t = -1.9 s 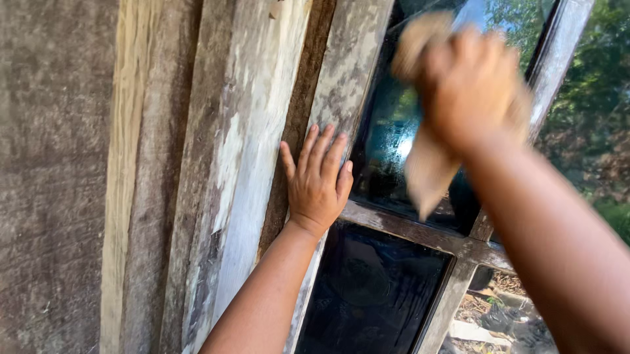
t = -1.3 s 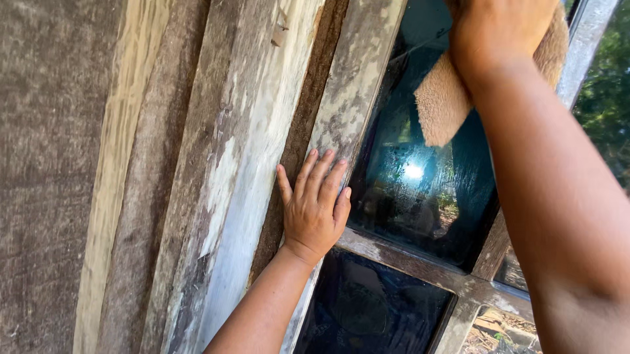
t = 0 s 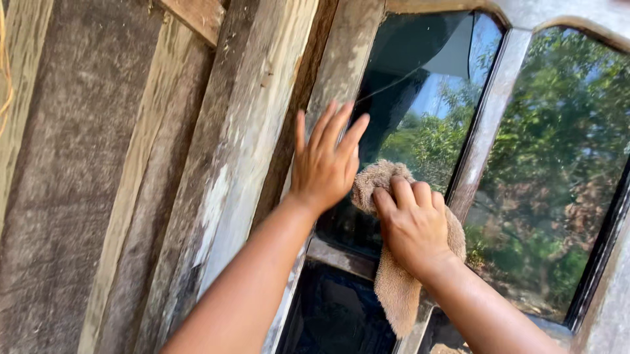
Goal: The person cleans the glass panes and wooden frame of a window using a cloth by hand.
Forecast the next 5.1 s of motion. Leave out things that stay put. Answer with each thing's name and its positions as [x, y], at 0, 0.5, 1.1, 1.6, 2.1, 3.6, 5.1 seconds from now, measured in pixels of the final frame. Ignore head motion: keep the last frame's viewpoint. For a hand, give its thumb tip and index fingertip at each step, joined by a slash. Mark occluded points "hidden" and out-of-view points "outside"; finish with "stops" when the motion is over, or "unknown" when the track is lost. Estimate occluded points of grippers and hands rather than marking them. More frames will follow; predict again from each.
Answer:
beige cleaning cloth: [406, 236] [414, 78] [400, 126] [407, 97] [412, 61] [464, 107] [473, 108]
left hand: [350, 150]/[358, 118] [336, 118]/[346, 81] [336, 118]/[354, 77] [342, 118]/[351, 79] [345, 120]/[352, 76] [340, 123]/[346, 88] [343, 119]/[350, 84]
right hand: [386, 203]/[378, 188] [404, 57]/[396, 44] [387, 88]/[376, 74] [403, 62]/[402, 51] [405, 46]/[400, 33] [445, 77]/[462, 59] [433, 73]/[458, 54]

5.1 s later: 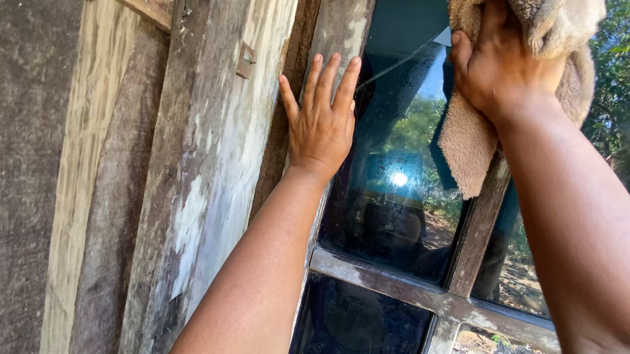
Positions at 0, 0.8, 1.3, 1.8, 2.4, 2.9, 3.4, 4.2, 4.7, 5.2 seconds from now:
beige cleaning cloth: [512, 79] [501, 98] [443, 234] [412, 248] [401, 256] [390, 204] [374, 164] [390, 342] [347, 325] [392, 329]
left hand: [350, 101]/[357, 59] [356, 106]/[359, 64] [360, 99]/[364, 54] [365, 99]/[372, 55] [363, 105]/[366, 63] [373, 104]/[364, 63] [330, 86]/[312, 51] [366, 322]/[370, 270] [341, 324]/[341, 274] [398, 346]/[410, 294]
right hand: [461, 38]/[494, 9] [445, 53]/[485, 18] [422, 172]/[433, 136] [402, 173]/[412, 134] [391, 248]/[395, 191] [406, 207]/[394, 177] [364, 165]/[377, 122] [382, 321]/[383, 291] [330, 302]/[332, 265] [383, 321]/[394, 279]

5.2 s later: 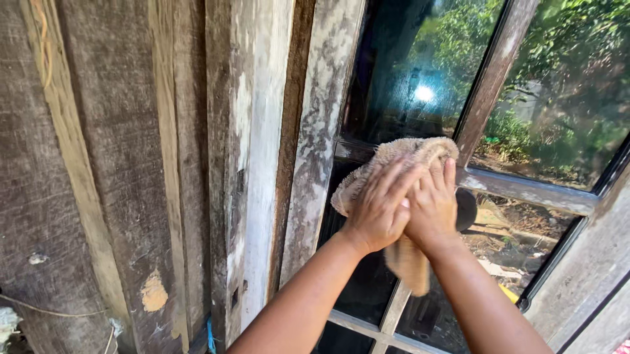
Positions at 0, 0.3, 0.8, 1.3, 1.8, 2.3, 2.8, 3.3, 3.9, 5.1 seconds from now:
beige cleaning cloth: [399, 192] [362, 185] [400, 239] [411, 324] [429, 306] [447, 254] [468, 253] [484, 272] [491, 265] [461, 350]
left hand: [403, 197]/[411, 163] [370, 180]/[366, 148] [407, 242]/[398, 193] [393, 286]/[409, 267] [411, 226]/[419, 203] [407, 228]/[417, 203] [422, 222]/[429, 196] [444, 227]/[437, 195] [442, 235]/[436, 196] [448, 316]/[448, 302]
right hand: [392, 191]/[399, 160] [351, 189]/[353, 156] [406, 224]/[406, 211] [400, 307]/[432, 282] [403, 302]/[404, 289] [414, 258]/[429, 244] [443, 245]/[464, 233] [463, 263]/[495, 254] [467, 255]/[499, 247] [492, 312]/[478, 295]

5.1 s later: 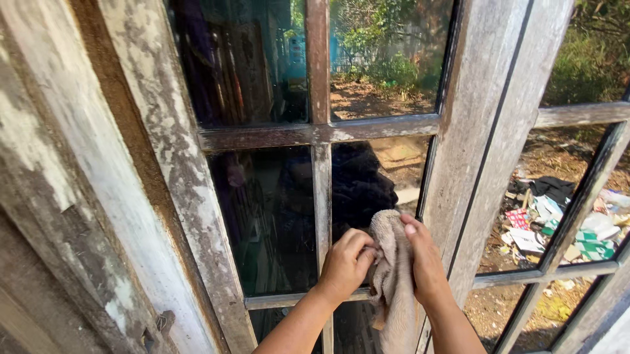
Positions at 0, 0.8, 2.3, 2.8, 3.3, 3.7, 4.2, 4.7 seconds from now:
beige cleaning cloth: [394, 275] [388, 206] [400, 202] [399, 191] [376, 197] [367, 199] [345, 269] [345, 245]
left hand: [374, 252]/[372, 240] [373, 204]/[369, 194] [327, 153]/[326, 131] [323, 155]/[325, 133] [320, 153]/[315, 127] [313, 151]/[310, 127] stops
right hand: [410, 233]/[399, 223] [357, 206]/[362, 192] [387, 182]/[399, 157] [385, 180]/[388, 159] [343, 189]/[359, 166] [360, 177]/[363, 159] [358, 260]/[347, 247] [350, 213]/[341, 196]

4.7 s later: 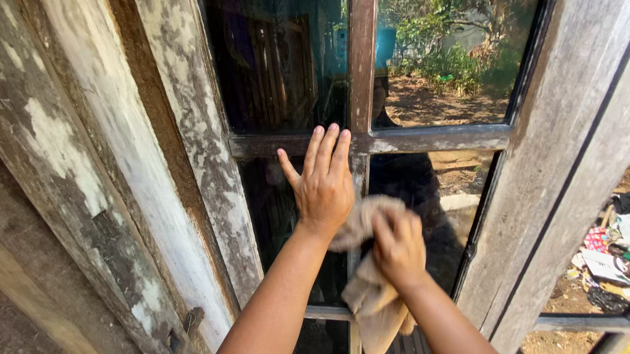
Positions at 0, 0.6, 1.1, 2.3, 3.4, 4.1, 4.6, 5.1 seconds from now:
beige cleaning cloth: [374, 270] [407, 237] [428, 244] [403, 237] [424, 238] [437, 228] [427, 293] [423, 292]
left hand: [346, 161]/[344, 132] [355, 163]/[347, 134] [350, 164]/[348, 135] [347, 162]/[345, 134] [362, 158]/[347, 134] stops
right hand: [382, 233]/[374, 214] [410, 200]/[410, 174] [440, 190]/[443, 163] [411, 214]/[408, 191] [439, 218]/[456, 191] [440, 207]/[454, 177] [407, 285]/[433, 260] [397, 281]/[429, 260]

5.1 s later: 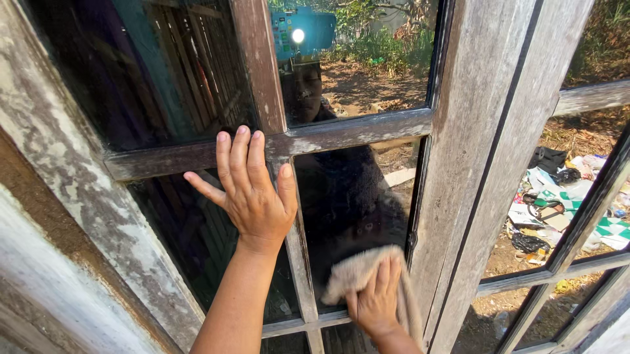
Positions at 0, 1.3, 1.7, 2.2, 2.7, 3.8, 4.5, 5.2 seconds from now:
beige cleaning cloth: [374, 285] [377, 262] [357, 248] [362, 240] [373, 271] [349, 290] [353, 275] [370, 319]
left hand: [286, 163]/[260, 136] [286, 163]/[260, 133] [283, 165]/[257, 135] [284, 172]/[260, 136] [285, 196]/[256, 156] [278, 219]/[261, 185] [297, 240]/[275, 203] [375, 318]/[371, 281]
right hand: [349, 278]/[377, 252] [351, 248]/[380, 219] [322, 248]/[328, 211] [344, 236]/[338, 204] [351, 261]/[345, 231] [331, 280]/[326, 259] [348, 265]/[338, 242] [365, 281]/[370, 264]

